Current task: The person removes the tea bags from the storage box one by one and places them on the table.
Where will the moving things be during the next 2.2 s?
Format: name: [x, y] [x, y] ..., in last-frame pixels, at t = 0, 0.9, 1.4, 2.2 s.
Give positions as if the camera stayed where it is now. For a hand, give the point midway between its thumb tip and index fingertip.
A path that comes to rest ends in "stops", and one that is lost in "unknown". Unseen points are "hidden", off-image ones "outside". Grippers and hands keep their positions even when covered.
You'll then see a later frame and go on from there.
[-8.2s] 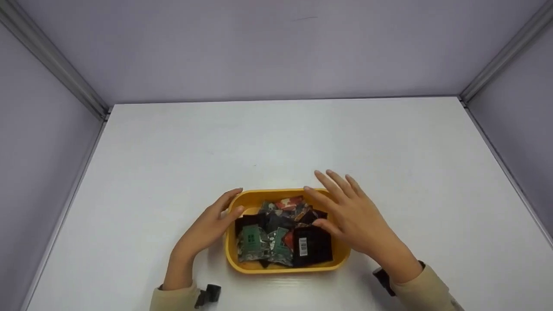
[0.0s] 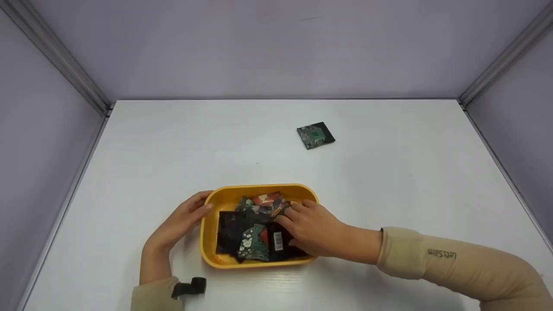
black tea bag with green and yellow front: [283, 243] [280, 247] [305, 211] [345, 148]
right hand: [284, 229] [284, 234] [299, 211] [349, 146]

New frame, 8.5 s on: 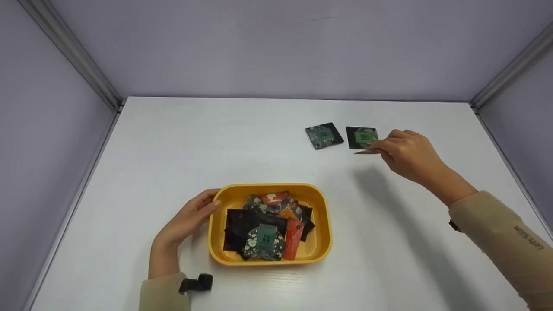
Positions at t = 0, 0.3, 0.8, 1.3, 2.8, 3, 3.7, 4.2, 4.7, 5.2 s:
red tea bag with black back: [369, 152] [389, 140] [395, 133] [393, 136] [398, 138] stops
right hand: [375, 147] [394, 137] [402, 131] [397, 140] [378, 147] [367, 151] [322, 186] [281, 233] [256, 253] [250, 249]

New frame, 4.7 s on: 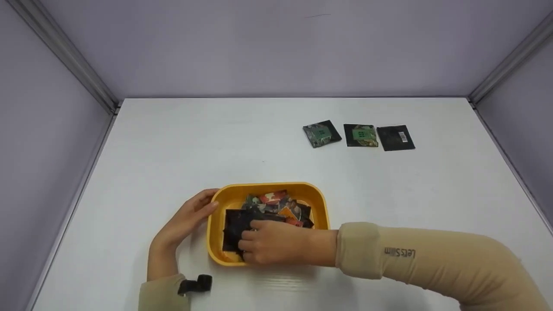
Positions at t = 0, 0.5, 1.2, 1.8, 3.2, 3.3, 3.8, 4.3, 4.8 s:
green white-flowered tea bag with black back: hidden hidden hidden hidden [374, 162] [380, 159] [411, 150] [421, 136] [424, 137]
right hand: [256, 253] [249, 248] [256, 247] [272, 246] [378, 163] [385, 159] [417, 147] [429, 135] [427, 141]

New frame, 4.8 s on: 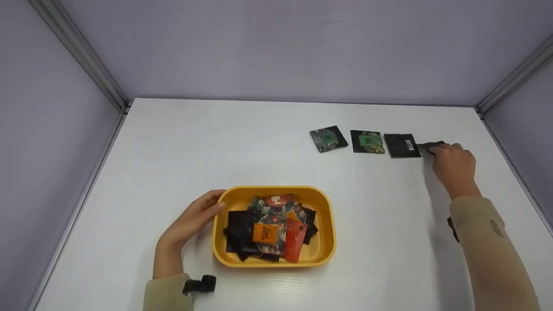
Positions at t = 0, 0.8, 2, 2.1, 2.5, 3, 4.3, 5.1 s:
right hand: [434, 150] [425, 155] [387, 162] [381, 164] [348, 174] [306, 193] [252, 239] [252, 233]

